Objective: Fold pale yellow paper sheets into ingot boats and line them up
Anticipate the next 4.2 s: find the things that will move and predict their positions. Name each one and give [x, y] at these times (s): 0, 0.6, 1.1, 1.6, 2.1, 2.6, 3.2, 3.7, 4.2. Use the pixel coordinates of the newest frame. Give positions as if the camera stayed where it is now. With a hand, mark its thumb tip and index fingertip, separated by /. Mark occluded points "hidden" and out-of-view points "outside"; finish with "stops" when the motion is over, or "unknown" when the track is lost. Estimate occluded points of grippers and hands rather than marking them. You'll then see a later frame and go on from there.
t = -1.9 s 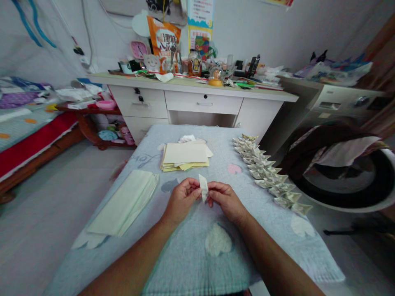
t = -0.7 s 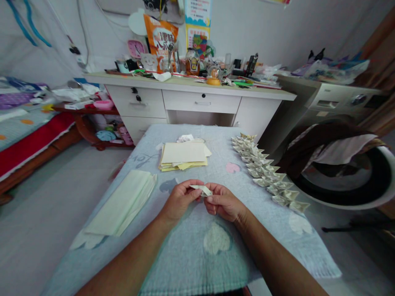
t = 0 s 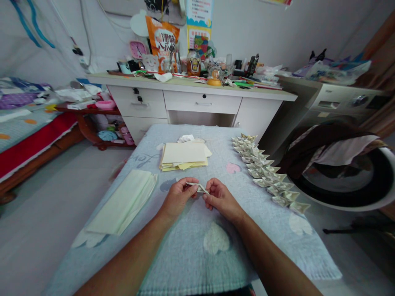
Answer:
folded paper ingot boat: [200, 187] [200, 188] [199, 187] [199, 187] [199, 188] [203, 181] [203, 180] [201, 180] [255, 168]
left hand: [199, 186]/[199, 183] [202, 191]/[201, 185] [200, 187]/[201, 183] [201, 188]/[197, 181] [198, 186]/[192, 187] [202, 190]/[205, 187] [203, 191]/[206, 186] [202, 191]/[200, 189] [201, 192]/[199, 191]
right hand: [202, 196]/[208, 191] [208, 185]/[210, 189] [207, 189]/[209, 188] [203, 192]/[203, 189] [201, 199]/[203, 196] [205, 189]/[207, 190] [203, 189]/[207, 190] [205, 188]/[208, 189] [260, 171]/[256, 172]

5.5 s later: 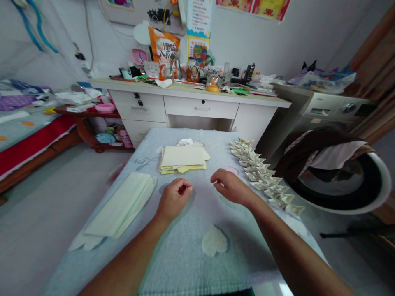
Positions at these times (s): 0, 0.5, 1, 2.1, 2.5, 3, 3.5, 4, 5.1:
pale yellow paper sheet: [183, 155] [183, 155] [183, 155] [184, 155] [184, 153] [184, 155] [184, 156] [184, 163] [199, 171]
left hand: [192, 188]/[192, 190] [188, 185]/[190, 186] [186, 197]/[189, 200] [165, 165]/[170, 162] [167, 162]/[169, 160] [166, 160]/[167, 158] [167, 160]/[167, 158] [168, 161]/[170, 160] [189, 176]/[191, 175]
right hand: [217, 184]/[212, 185] [198, 187]/[194, 187] [198, 187]/[195, 187] [199, 187]/[195, 186] [198, 187]/[195, 187] [181, 167]/[180, 166] [176, 167]/[178, 169] [184, 174]/[181, 175] [218, 178]/[220, 171]

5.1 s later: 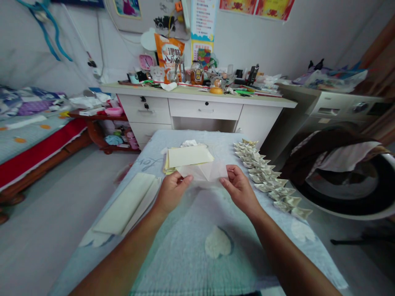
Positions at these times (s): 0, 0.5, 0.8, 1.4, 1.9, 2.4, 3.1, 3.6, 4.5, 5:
pale yellow paper sheet: [202, 172] [202, 192] [204, 196] [201, 191] [204, 193] [206, 197] [208, 197] [206, 198] [206, 203] [207, 204]
left hand: [193, 177]/[195, 176] [187, 179]/[180, 167] [190, 184]/[186, 174] [186, 181]/[191, 178] [196, 198]/[194, 175] [194, 201]/[196, 188] [205, 209]/[211, 201] [202, 201]/[203, 184] [200, 191]/[200, 193] [202, 192]/[201, 195]
right hand: [221, 179]/[223, 172] [221, 189]/[214, 188] [215, 199]/[211, 184] [213, 198]/[209, 201] [214, 193]/[213, 187] [215, 197]/[217, 185] [215, 197]/[219, 184] [214, 194]/[215, 187] [213, 186]/[217, 188] [216, 185]/[219, 189]

